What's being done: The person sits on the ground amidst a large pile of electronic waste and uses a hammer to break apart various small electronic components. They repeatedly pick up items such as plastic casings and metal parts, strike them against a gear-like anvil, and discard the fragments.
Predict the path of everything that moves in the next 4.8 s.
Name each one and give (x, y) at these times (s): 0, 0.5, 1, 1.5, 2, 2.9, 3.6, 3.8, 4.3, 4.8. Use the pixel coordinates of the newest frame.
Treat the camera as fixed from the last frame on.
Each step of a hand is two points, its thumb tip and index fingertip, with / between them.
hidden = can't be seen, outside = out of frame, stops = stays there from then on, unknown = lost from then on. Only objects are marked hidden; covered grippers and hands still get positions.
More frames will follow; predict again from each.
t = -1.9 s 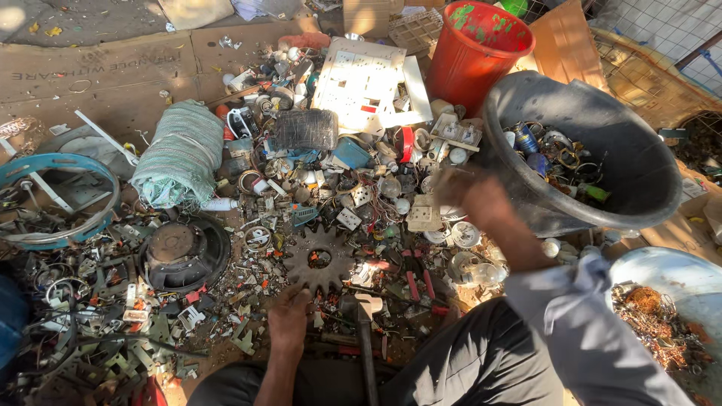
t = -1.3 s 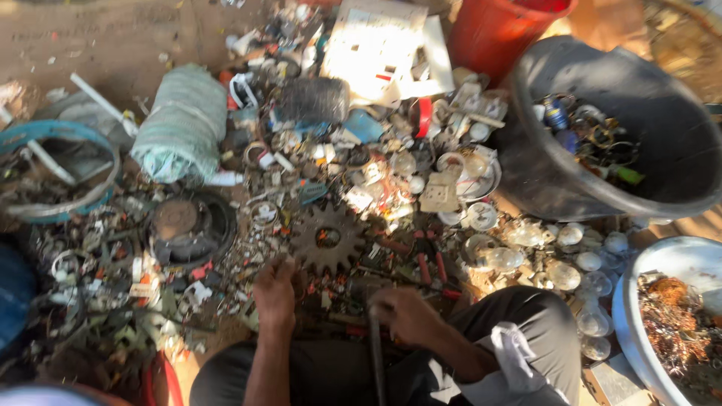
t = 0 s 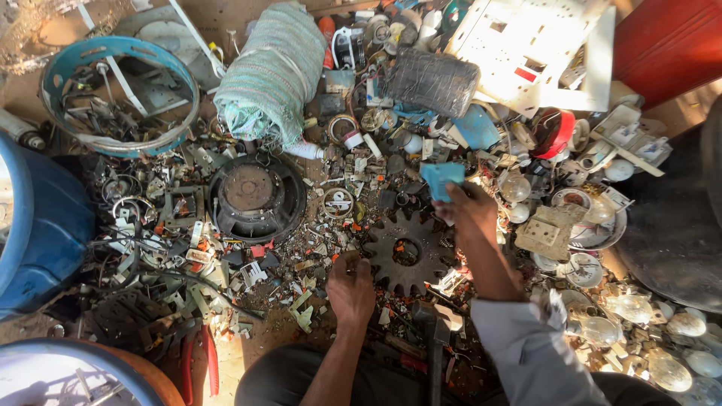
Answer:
hammer: (435, 343) (435, 343) (435, 343) (435, 343) (435, 343) (433, 349) (416, 292) (459, 305) (431, 286) (420, 283)
small blue plastic casing: (442, 179) (489, 231) hidden hidden hidden hidden hidden hidden hidden hidden
small dark transformer: (386, 200) (386, 200) (386, 200) (396, 199) (424, 280) (392, 264) (380, 266) (387, 265) (391, 264) (380, 265)
left hand: (361, 263)/(355, 256) (363, 262)/(359, 256) (364, 264)/(363, 257) (360, 261)/(359, 255) (410, 289)/(412, 269) (392, 285)/(377, 257) stops
right hand: (446, 188)/(449, 182) (494, 247)/(488, 235) (396, 205)/(387, 198) (398, 200)/(396, 186) (430, 294)/(436, 291) (427, 345)/(423, 354) (422, 315)/(430, 305) (451, 339)/(455, 312) (426, 320)/(434, 309) (425, 311)/(431, 308)

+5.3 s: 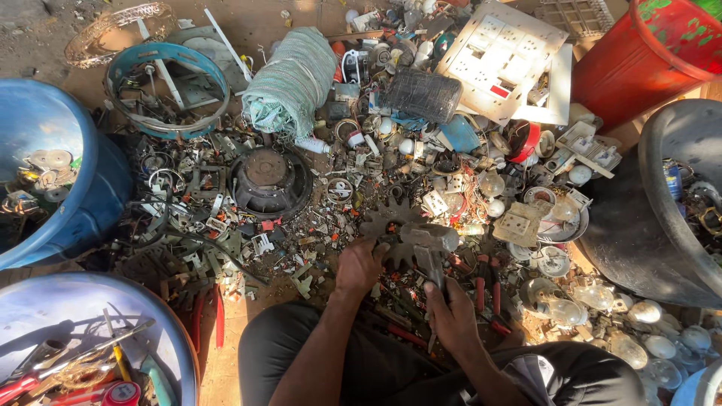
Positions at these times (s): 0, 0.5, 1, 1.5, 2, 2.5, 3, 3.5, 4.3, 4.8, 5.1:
hammer: (432, 259) (409, 255) (433, 270) (419, 306) (434, 277) (412, 290) (419, 297) (417, 308) (416, 308) (422, 309) (422, 309)
small dark transformer: (381, 247) (378, 247) (387, 247) (205, 312) hidden hidden hidden hidden hidden hidden hidden
dark round metal component: hidden hidden hidden hidden hidden hidden hidden (424, 159) (395, 194) (391, 217) (388, 198)
left hand: (385, 246)/(375, 242) (385, 254)/(371, 252) (394, 257)/(381, 236) (234, 304)/(204, 285) outside (266, 321)/(261, 304) (398, 240)/(391, 231) (425, 170)/(428, 162) (408, 202)/(403, 190) (390, 204)/(388, 202) (393, 200)/(383, 187)
right hand: (430, 285)/(427, 289) (413, 278)/(423, 275) (433, 288)/(428, 299) (413, 309)/(410, 322) (410, 303)/(414, 314) (402, 324)/(410, 310) (418, 327)/(421, 321) (412, 332)/(418, 336) (417, 340)/(421, 321) (431, 149)/(427, 143) (406, 128)/(400, 125)

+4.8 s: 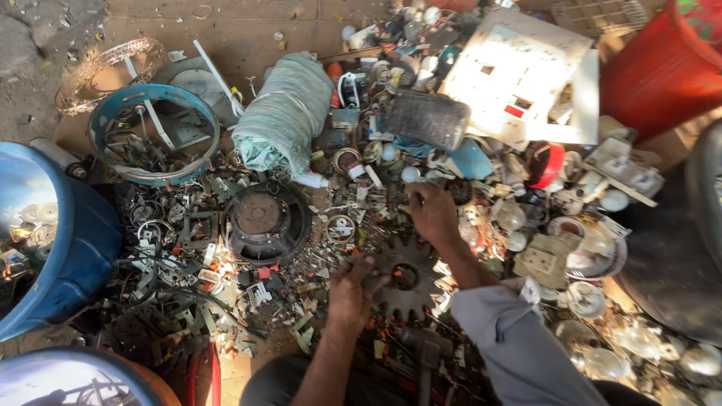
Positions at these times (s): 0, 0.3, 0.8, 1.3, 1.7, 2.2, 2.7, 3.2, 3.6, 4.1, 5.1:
dark round metal component: (370, 274) (366, 252) (357, 257) (441, 293) (436, 311) (387, 328) (390, 340) outside outside hidden hidden
small pale round scrap piece: hidden hidden (470, 176) (392, 180) stops
left hand: (367, 261)/(367, 256) (370, 257)/(362, 237) (369, 261)/(362, 240) (414, 314)/(420, 283) (421, 322)/(427, 333) (377, 306)/(384, 318) (401, 345)/(401, 337) outside outside outside (394, 311)/(399, 310)
right hand: (412, 192)/(407, 186) (387, 164)/(381, 161) (451, 194)/(453, 184) (444, 295)/(444, 285) (446, 307)/(445, 301) (446, 324)/(441, 309) (415, 356)/(425, 341) (401, 341)/(406, 315) (405, 324)/(409, 289) (394, 376)/(381, 349) (411, 310)/(409, 293)

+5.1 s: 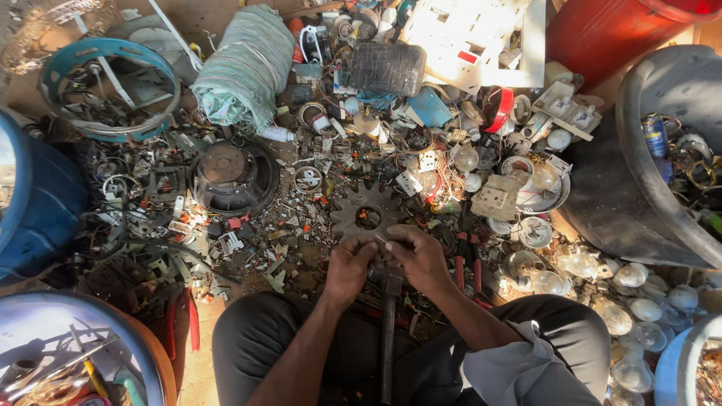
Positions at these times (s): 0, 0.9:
left hand: (374, 244)/(379, 245) (354, 237)/(365, 240)
right hand: (390, 243)/(388, 229) (446, 238)/(452, 239)

